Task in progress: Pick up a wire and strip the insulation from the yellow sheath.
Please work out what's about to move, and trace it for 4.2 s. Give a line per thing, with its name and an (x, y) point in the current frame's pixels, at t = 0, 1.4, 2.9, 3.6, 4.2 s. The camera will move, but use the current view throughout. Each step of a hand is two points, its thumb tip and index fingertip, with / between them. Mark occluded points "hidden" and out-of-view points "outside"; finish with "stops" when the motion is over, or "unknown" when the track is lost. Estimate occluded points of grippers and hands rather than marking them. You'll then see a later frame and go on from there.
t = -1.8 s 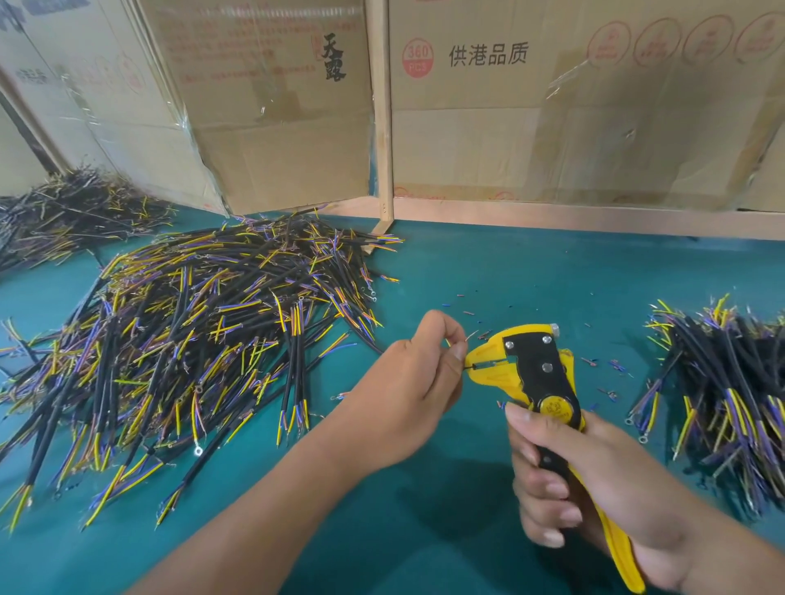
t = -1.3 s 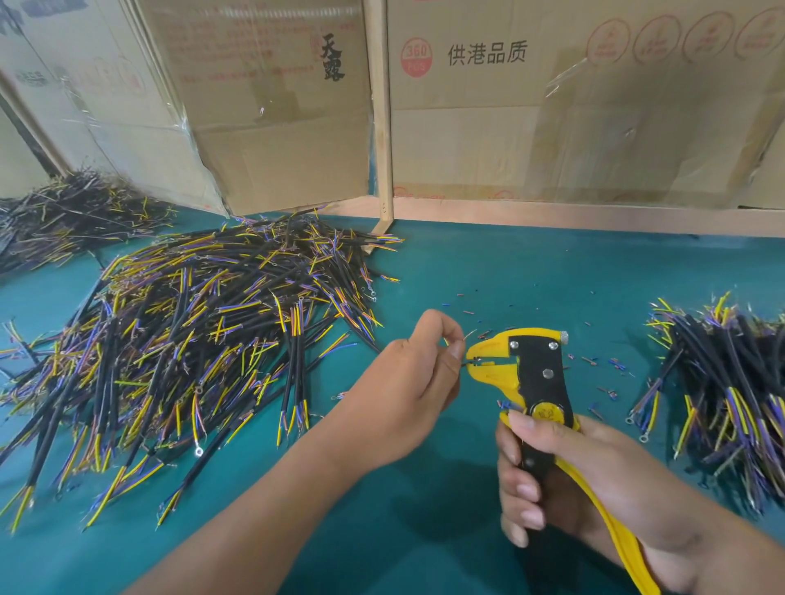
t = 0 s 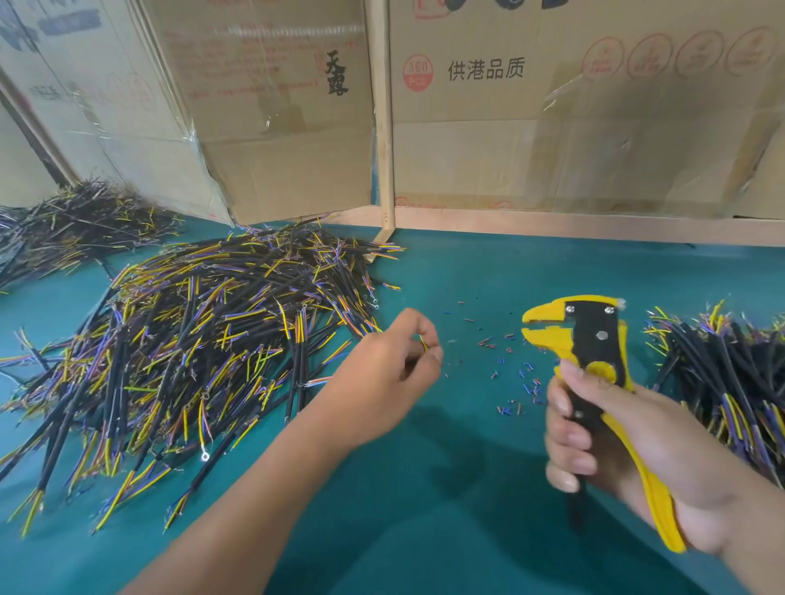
yellow and black wire stripper: (601, 390) (567, 431) (593, 387) (591, 392) (585, 389)
black-sleeved wire with yellow and purple leads: (374, 366) (424, 389) (432, 347) (664, 301) hidden
left hand: (436, 350)/(429, 350) (471, 384)/(480, 326) (455, 330)/(463, 337) (693, 250)/(674, 294) (322, 328)/(295, 335)
right hand: (550, 373)/(560, 417) (516, 437)/(546, 476) (552, 370)/(544, 393) (552, 366)/(550, 395) (548, 373)/(539, 396)

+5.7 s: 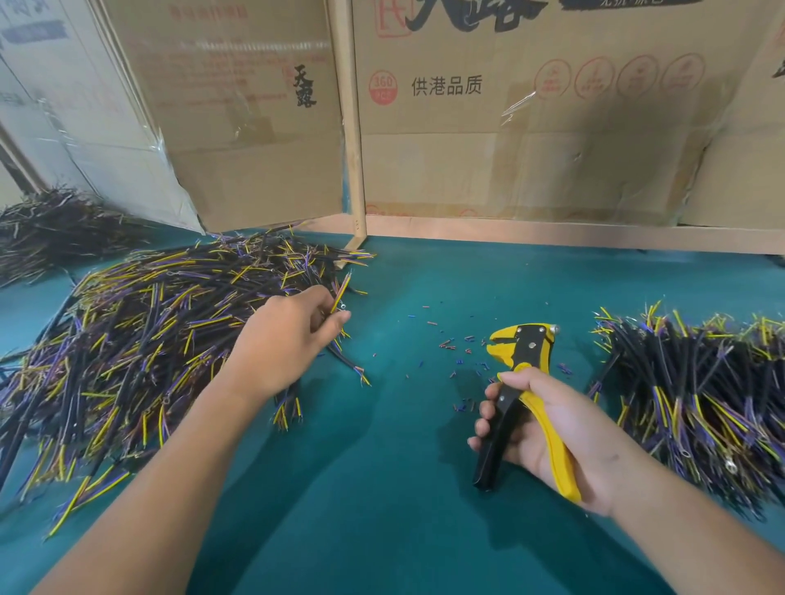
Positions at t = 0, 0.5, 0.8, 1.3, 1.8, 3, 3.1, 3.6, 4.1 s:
black-sleeved wire with yellow and purple leads: (316, 334) (343, 362) (393, 349) (400, 382) (384, 353) (378, 346) (377, 348) (367, 348) (372, 352)
left hand: (345, 310)/(325, 318) (357, 313)/(365, 293) (375, 351)/(374, 350) (424, 388)/(419, 377) (411, 342)/(430, 319) (415, 339)/(427, 331) (418, 341)/(422, 337) (432, 332)/(366, 353) (436, 339)/(371, 361)
right hand: (492, 377)/(483, 397) (491, 378)/(482, 398) (491, 378)/(483, 397) (488, 383)/(476, 401) (490, 378)/(481, 400) (478, 391)/(470, 410) (477, 397)/(466, 413) (486, 399)/(472, 408) (503, 403)/(491, 412)

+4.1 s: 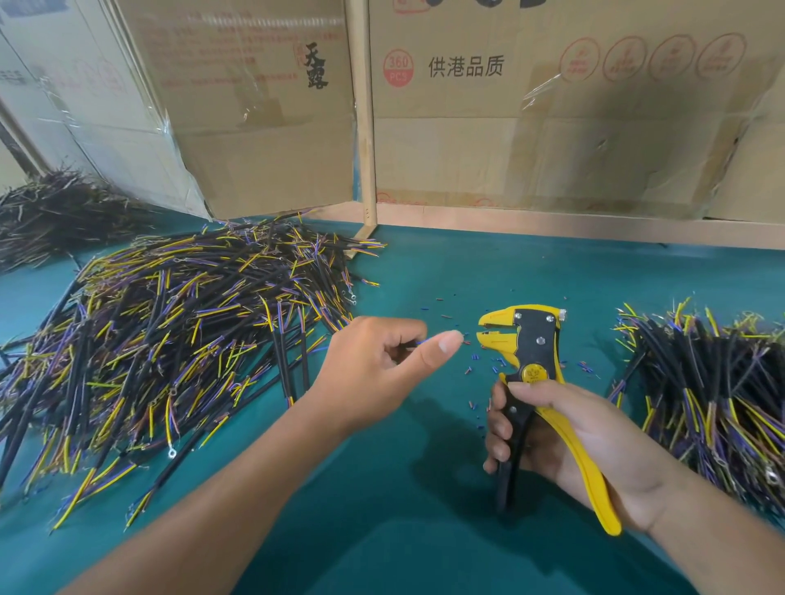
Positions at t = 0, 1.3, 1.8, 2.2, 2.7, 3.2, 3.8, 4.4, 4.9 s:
yellow and black wire stripper: (535, 391) (536, 392) (532, 399) (529, 404) (525, 411) (530, 413) (530, 404) (527, 403) (520, 416)
black-sleeved wire with yellow and purple leads: (390, 347) (395, 355) (389, 357) (387, 361) (387, 364) (388, 363) (381, 359) (383, 357) (393, 367)
left hand: (460, 335)/(388, 356) (455, 353)/(414, 369) (437, 349)/(415, 360) (444, 353)/(422, 363) (441, 359)/(420, 371) (437, 365)/(420, 371) (429, 368)/(412, 377) (424, 341)/(410, 372) (434, 354)/(411, 368)
right hand: (527, 404)/(513, 412) (508, 397)/(493, 416) unknown

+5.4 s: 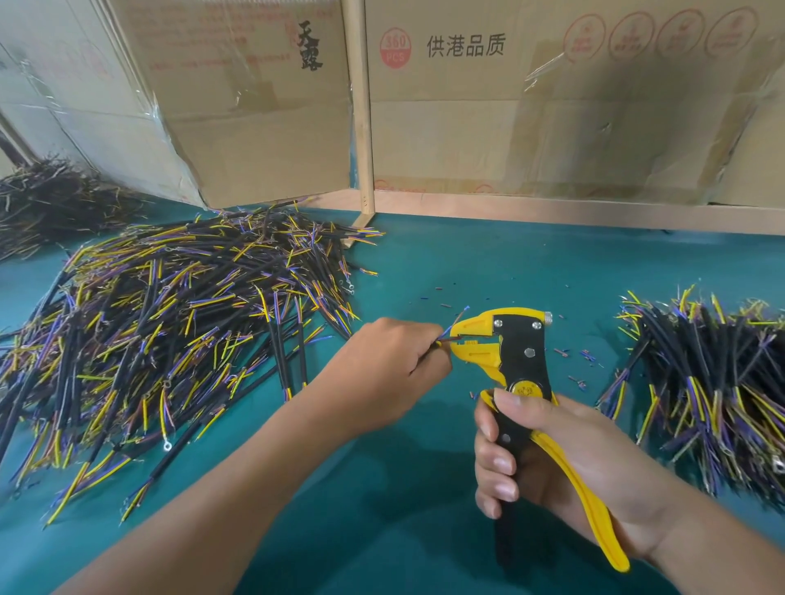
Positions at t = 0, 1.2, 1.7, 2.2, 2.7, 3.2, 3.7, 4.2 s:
yellow and black wire stripper: (526, 407) (532, 403) (606, 359) (544, 400) (546, 402) (586, 360) (547, 388) (567, 370)
black-sleeved wire with yellow and purple leads: (397, 359) (384, 366) (357, 345) (383, 361) (384, 362) (368, 354) (420, 385) (452, 315)
left hand: (438, 346)/(413, 357) (433, 360)/(413, 369) (401, 330)/(373, 344) (418, 365)/(392, 370) (423, 366)/(391, 370) (408, 343)/(372, 355) (463, 388)/(426, 391) (503, 310)/(474, 326)
right hand: (487, 403)/(486, 440) (516, 360)/(513, 439) (591, 302)/(575, 386) (526, 349)/(508, 429) (520, 377)/(517, 445) (561, 332)/(535, 379) (494, 384)/(504, 409) (523, 351)/(514, 381)

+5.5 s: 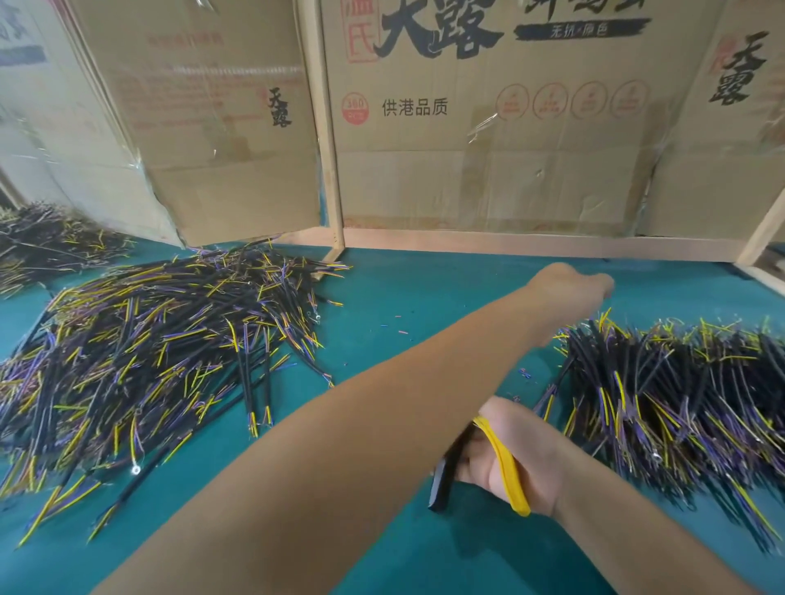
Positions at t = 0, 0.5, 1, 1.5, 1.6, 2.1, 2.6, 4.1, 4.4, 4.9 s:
yellow and black wire stripper: (472, 432) (472, 406) (472, 406) (469, 406) stops
black-sleeved wire with yellow and purple leads: hidden hidden (302, 290) (332, 306) (333, 310) (345, 333) (362, 339) (372, 360) (364, 360) (358, 365)
left hand: (594, 288)/(580, 302) (291, 309)/(293, 303) (296, 289)/(293, 303) (329, 283)/(339, 301) (328, 278)/(339, 294) (348, 306)/(337, 324) (363, 304)/(353, 302) (392, 314)/(400, 310) (395, 331)/(403, 325) (395, 326)/(399, 330)
right hand: (444, 414)/(433, 424) (432, 409)/(438, 423) stops

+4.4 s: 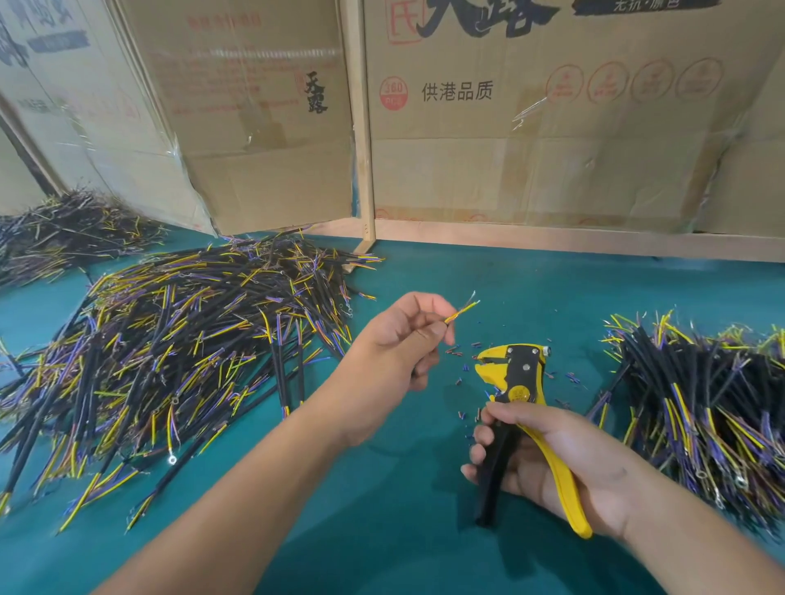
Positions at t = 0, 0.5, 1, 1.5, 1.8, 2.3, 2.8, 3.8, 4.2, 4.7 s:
yellow and black wire stripper: (519, 411) (519, 407) (519, 407) (519, 407) (518, 406) (525, 410) (520, 414) (523, 410) (564, 381) (530, 397)
black-sleeved wire with yellow and purple leads: (408, 358) (401, 363) (398, 368) (397, 364) (392, 364) (392, 364) (403, 369) (407, 373) (384, 359) (393, 363)
left hand: (442, 328)/(452, 322) (441, 322)/(447, 327) (440, 326)/(448, 329) (438, 340)/(440, 333) (434, 342)/(433, 336) (424, 350)/(434, 338) (440, 356)/(445, 342) (450, 360)/(449, 348) (421, 339)/(420, 333) (425, 319)/(423, 327)
right hand: (477, 415)/(479, 427) (475, 411)/(477, 427) (476, 408)/(478, 426) (476, 408)/(478, 425) (476, 409)/(479, 423) (483, 425)/(486, 436) (475, 427)/(479, 440) (474, 392)/(493, 439) (520, 351)/(539, 400) (489, 384)/(487, 409)

